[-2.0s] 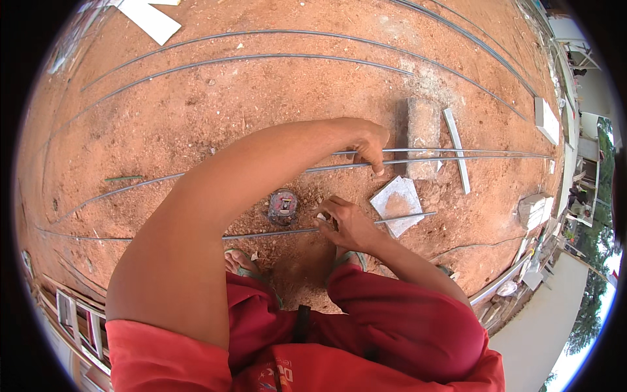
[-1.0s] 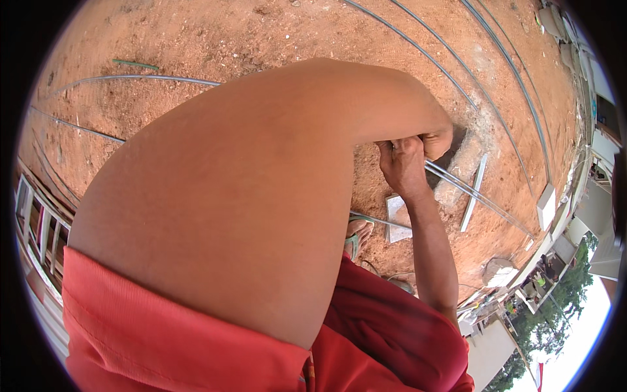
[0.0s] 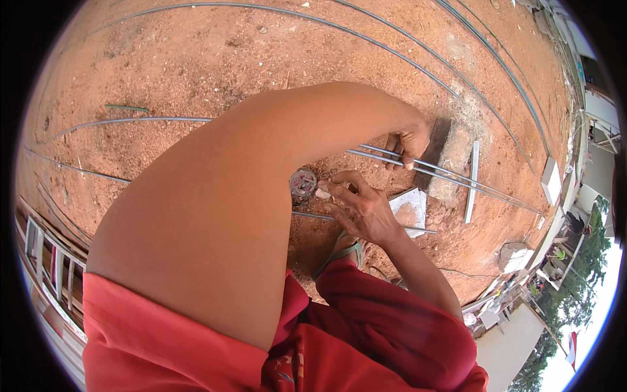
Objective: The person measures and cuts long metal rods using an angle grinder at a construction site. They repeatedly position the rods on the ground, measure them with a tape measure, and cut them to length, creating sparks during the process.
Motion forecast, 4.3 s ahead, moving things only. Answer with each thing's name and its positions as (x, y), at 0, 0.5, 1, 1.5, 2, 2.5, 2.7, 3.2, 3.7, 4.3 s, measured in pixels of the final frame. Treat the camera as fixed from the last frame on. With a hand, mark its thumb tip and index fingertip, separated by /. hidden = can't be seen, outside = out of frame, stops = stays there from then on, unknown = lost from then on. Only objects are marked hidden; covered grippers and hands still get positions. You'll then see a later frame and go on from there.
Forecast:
shorter steel rod: (426, 171) (434, 179) (440, 168) (383, 118) (317, 51) (289, 48) (300, 47) (379, 82) (414, 100) (414, 100)
long steel rod: (367, 148) (383, 151) (358, 143) (375, 149) (310, 129) (310, 129) (310, 129) (373, 148) (373, 151) (418, 156)
small white chalk piece: (322, 194) (339, 204) stops
left hand: (406, 173)/(400, 170) (259, 117)/(251, 107) (380, 82)/(355, 75) (430, 145)/(401, 127) (282, 44)/(251, 42) (174, 43)/(171, 42) (161, 41)/(164, 34) (168, 41)/(163, 41) (178, 114)/(158, 121) (261, 119)/(235, 124)
right hand: (338, 200)/(337, 185) (406, 178)/(413, 169) (392, 158)/(395, 145) (311, 158)/(304, 128) (470, 159)/(478, 154) (422, 103)/(429, 97) (410, 92)/(410, 84) (368, 151)/(369, 144) (389, 164)/(391, 161) (456, 178)/(472, 172)

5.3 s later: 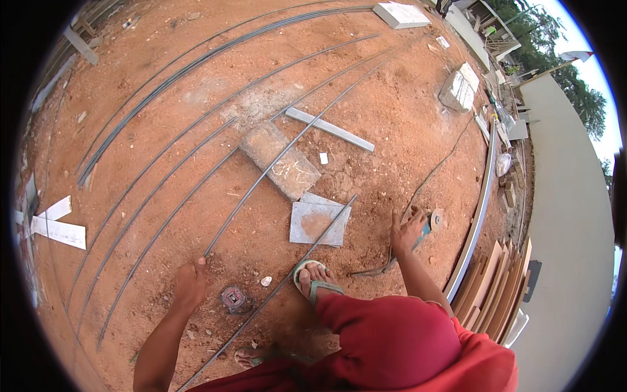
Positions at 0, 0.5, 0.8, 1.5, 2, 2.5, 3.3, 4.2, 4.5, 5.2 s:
teal angle grinder: (421, 232) (420, 229) (424, 181) (388, 128) (326, 190) (336, 193) (345, 192) (346, 141) (330, 141) (323, 142)
long steel rod: (245, 198) (240, 203) (224, 224) (224, 224) (224, 224) (224, 224) (224, 224) (210, 227) (216, 224) (215, 224)
left hand: (202, 259)/(196, 278) (205, 244)/(198, 244) (328, 195)/(311, 197) (347, 236)/(328, 177) (332, 249)/(321, 217) (352, 250)/(343, 226) (363, 243)/(352, 223) (244, 194)/(240, 195) (248, 198)/(246, 197) (249, 200)/(248, 196)
right hand: (396, 213)/(419, 212) (407, 224)/(408, 227) (403, 180)/(404, 180) (321, 141)/(313, 122) (364, 178)/(319, 169) (380, 183)/(340, 178) (383, 173)/(349, 172) (351, 147)/(354, 134) (339, 150)/(343, 137) (333, 150)/(339, 136)

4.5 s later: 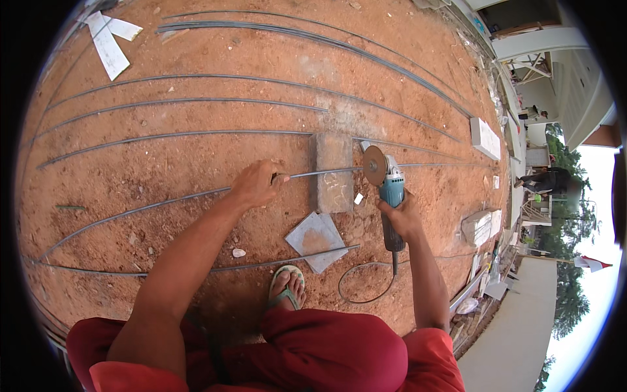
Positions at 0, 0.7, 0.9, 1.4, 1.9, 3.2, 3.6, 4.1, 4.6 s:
long steel rod: (274, 178) (273, 178) (273, 178) (272, 178) (270, 179) (270, 179) (271, 180) (270, 180) (259, 182)

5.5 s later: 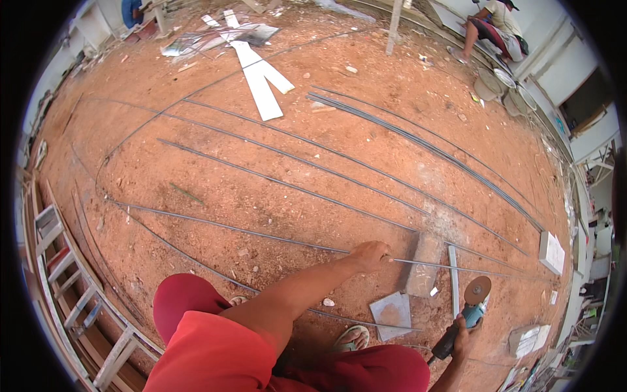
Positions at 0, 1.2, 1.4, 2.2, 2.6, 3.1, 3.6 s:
teal angle grinder: (468, 318) (425, 387) (421, 385) (418, 384) outside outside outside
long steel rod: (358, 254) (391, 257) stops
left hand: (390, 261)/(387, 256) (294, 209)/(279, 209) (296, 218)/(282, 216) (301, 231)/(286, 230) (283, 211)/(268, 212) (292, 217)/(277, 218) (295, 226)/(278, 224)
right hand: (461, 317)/(473, 313) (426, 380)/(423, 383) (421, 379)/(418, 383) (420, 377)/(417, 382) outside outside outside

